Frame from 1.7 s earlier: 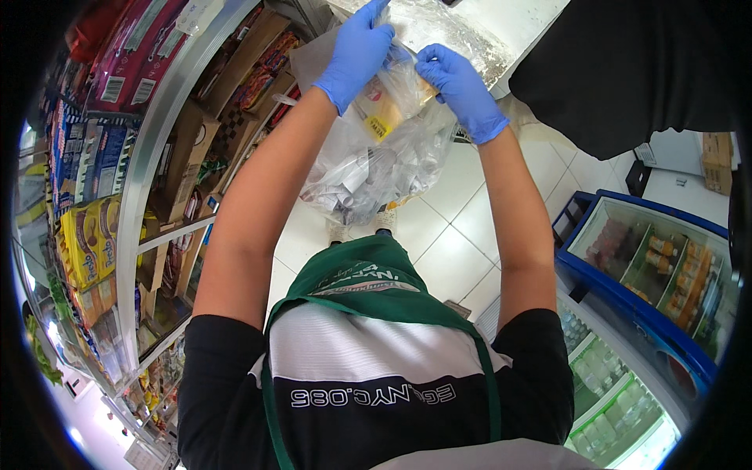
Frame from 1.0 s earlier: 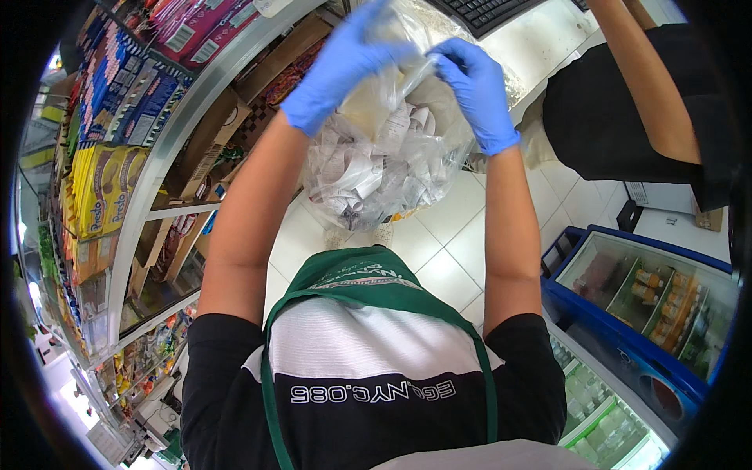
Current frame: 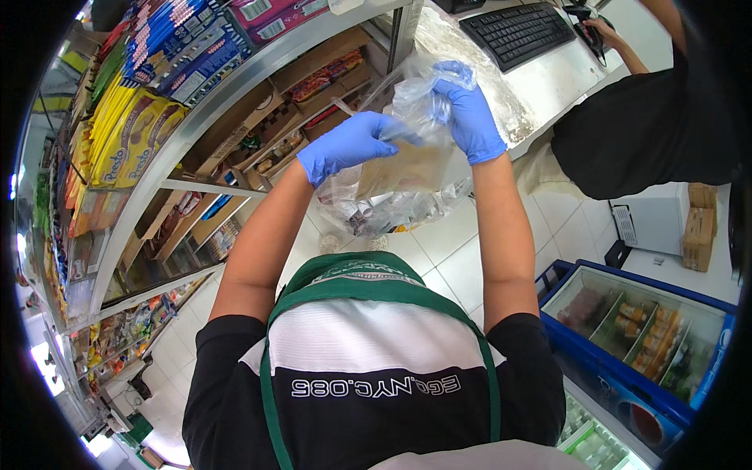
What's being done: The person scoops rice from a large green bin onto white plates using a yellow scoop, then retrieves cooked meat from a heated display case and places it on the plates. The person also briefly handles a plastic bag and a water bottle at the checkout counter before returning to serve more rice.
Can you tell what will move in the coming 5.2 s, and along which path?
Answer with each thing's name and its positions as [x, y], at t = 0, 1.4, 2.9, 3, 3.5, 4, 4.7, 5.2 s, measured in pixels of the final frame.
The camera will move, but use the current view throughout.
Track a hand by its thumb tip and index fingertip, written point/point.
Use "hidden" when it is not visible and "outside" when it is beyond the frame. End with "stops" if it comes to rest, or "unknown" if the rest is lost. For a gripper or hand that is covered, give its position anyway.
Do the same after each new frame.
clear plastic bag with yellowish contents: [411, 143] [228, 129] hidden hidden hidden hidden hidden hidden
left hand: [398, 158]/[413, 135] [227, 292]/[229, 285] [219, 448]/[219, 446] [215, 445]/[216, 444] [188, 433]/[187, 432] [186, 442]/[184, 442] [166, 440]/[165, 439] [184, 456]/[185, 456]
right hand: [433, 83]/[431, 67] [231, 117]/[235, 98] [161, 424]/[160, 424] [163, 427]/[164, 429] [141, 422]/[143, 422] [138, 396]/[141, 394] [159, 401]/[161, 400] [170, 422]/[173, 421]

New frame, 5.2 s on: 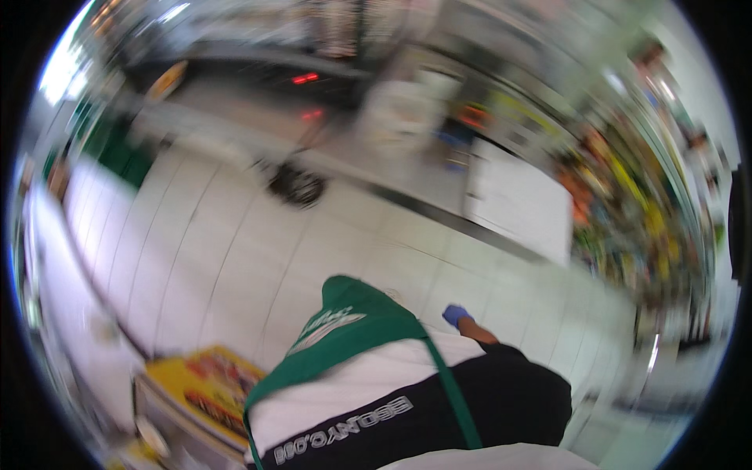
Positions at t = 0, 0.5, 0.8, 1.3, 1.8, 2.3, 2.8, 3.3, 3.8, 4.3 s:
white plate: hidden hidden hidden hidden [82, 92] [82, 92] [82, 92] [82, 92] [83, 90] [73, 105]
left hand: [261, 362]/[262, 362] [208, 337]/[211, 335] [182, 320]/[184, 318] [134, 293]/[137, 292] [74, 257]/[76, 258] [60, 153]/[62, 151] [75, 116]/[76, 115] [87, 90]/[90, 89] [88, 90]/[90, 88] [77, 107]/[80, 104]
right hand: [445, 307]/[448, 310] [278, 224]/[284, 232] [165, 174]/[168, 177] [102, 153]/[103, 156] [85, 155]/[86, 154] [90, 156]/[92, 156] [79, 153]/[79, 155] [75, 156]/[75, 158] [76, 153]/[77, 154] [84, 150]/[84, 152]

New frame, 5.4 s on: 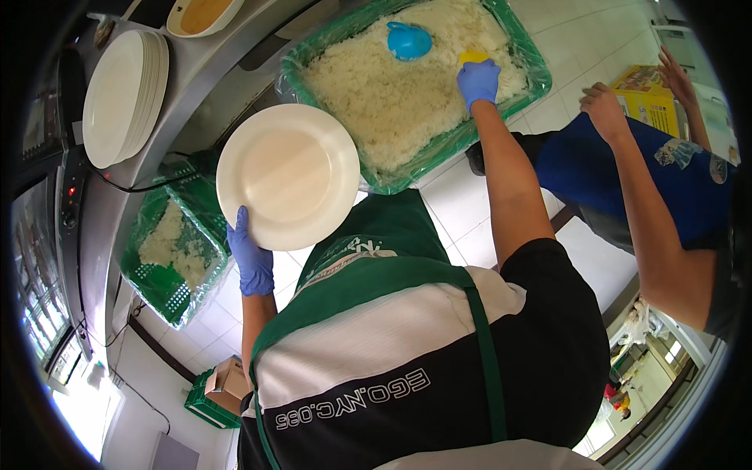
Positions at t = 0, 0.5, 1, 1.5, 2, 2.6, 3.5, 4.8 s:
yellow scoop: [474, 59] [449, 73] [397, 106] [392, 103] [345, 103] [337, 94] [425, 114] [396, 116]
white plate: [288, 176] [292, 166] [265, 162] [297, 126] [332, 121] [339, 120] [310, 132] [273, 128]
left hand: [244, 208]/[242, 197] [244, 201]/[242, 191] [222, 197]/[220, 187] [258, 139]/[259, 130] [298, 120]/[300, 110] [298, 129]/[298, 119] [268, 144]/[270, 134] [231, 146]/[235, 132]
right hand: [465, 72]/[469, 71] [442, 85]/[446, 86] [396, 110]/[399, 112] [412, 103]/[413, 107] [362, 118]/[357, 93] [357, 111]/[368, 107] [432, 110]/[434, 108] [425, 125]/[426, 123]

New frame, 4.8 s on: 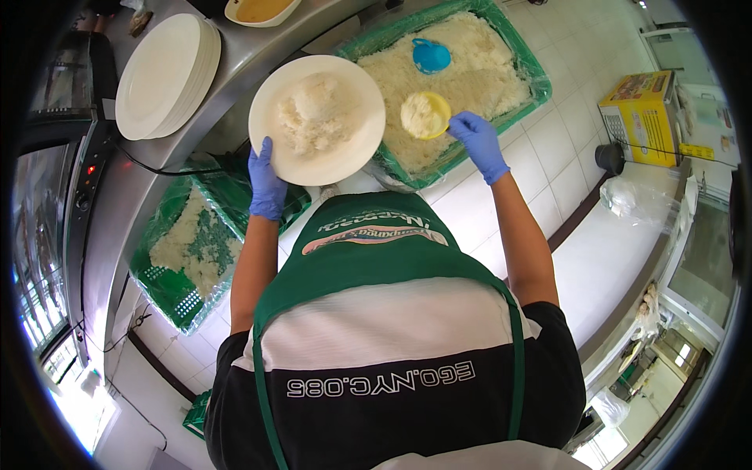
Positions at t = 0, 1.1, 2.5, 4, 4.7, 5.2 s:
yellow scoop: [427, 115] [428, 149] [426, 148] [472, 106] [425, 141] [424, 91]
white plate: [316, 120] [111, 57] [104, 7] hidden hidden hidden
white plate: [157, 76] [157, 76] [157, 76] [300, 141] [297, 149] [357, 124]
left hand: [269, 138]/[272, 127] [94, 112]/[95, 102] [103, 43]/[105, 42] [244, 176]/[235, 165] [247, 185]/[240, 174] [315, 132]/[313, 123]
right hand: [450, 124]/[450, 124] [439, 150]/[446, 146] [430, 162]/[433, 157] [470, 115]/[473, 115] [430, 135]/[425, 138] [435, 102]/[434, 94]

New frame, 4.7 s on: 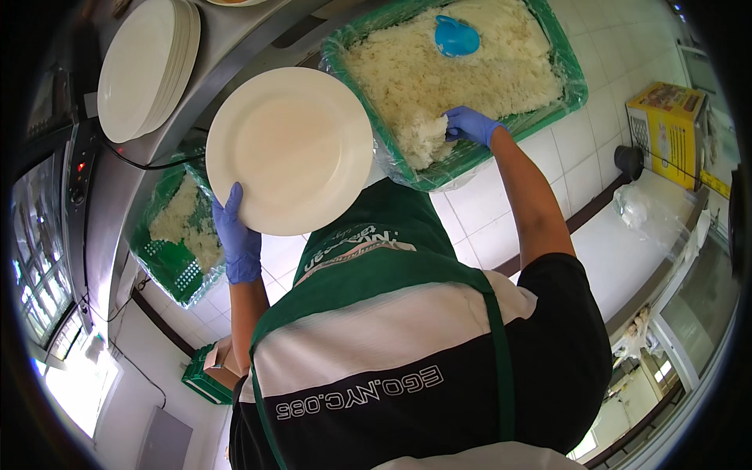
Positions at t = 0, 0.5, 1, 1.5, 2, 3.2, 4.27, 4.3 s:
yellow scoop: [439, 129] [444, 81] [383, 102] [397, 85] [516, 58] [433, 118] [456, 127] [456, 127]
white plate: [289, 150] [363, 111] [380, 116] [389, 102] [347, 112] hidden hidden hidden
left hand: [237, 184]/[231, 168] [314, 119]/[314, 107] [340, 124]/[334, 109] [344, 111]/[342, 95] [285, 131]/[287, 110] unknown
right hand: [445, 123]/[440, 125] [456, 95]/[455, 85] [403, 115]/[395, 93] [411, 96]/[421, 87] [498, 93]/[502, 93] [423, 151]/[433, 137] [418, 137]/[438, 124] [417, 136]/[437, 124]

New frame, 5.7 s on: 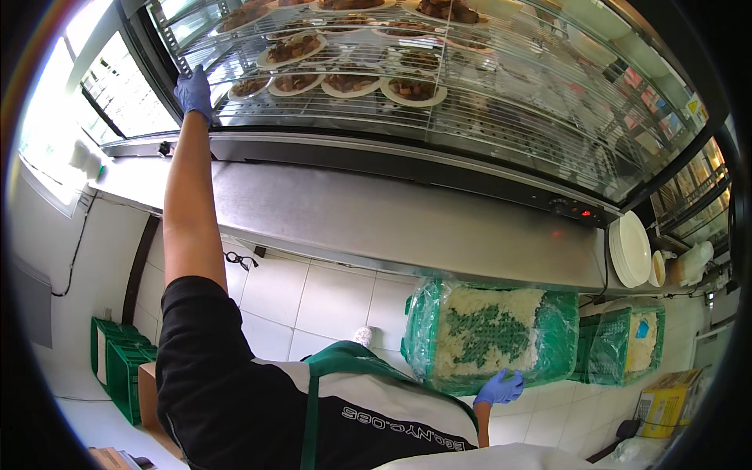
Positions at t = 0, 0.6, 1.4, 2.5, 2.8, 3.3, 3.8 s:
sliding glass door of heated display case: [320, 65] [319, 53] [536, 87] stops
small plate of cooked meat: [408, 29] [408, 29] [404, 28] [371, 54] [336, 78] [505, 194] [643, 222]
left hand: [198, 67]/[188, 74] [186, 73]/[183, 73] [384, 40]/[384, 33] [342, 70]/[349, 64] [309, 109]/[321, 92] [494, 262]/[530, 260] [650, 261]/[657, 261]
right hand: [505, 372]/[518, 374] [504, 371]/[514, 372] [503, 373]/[509, 373] [502, 372]/[506, 371] [501, 372]/[510, 371] [509, 423]/[518, 420] [537, 454]/[535, 453]

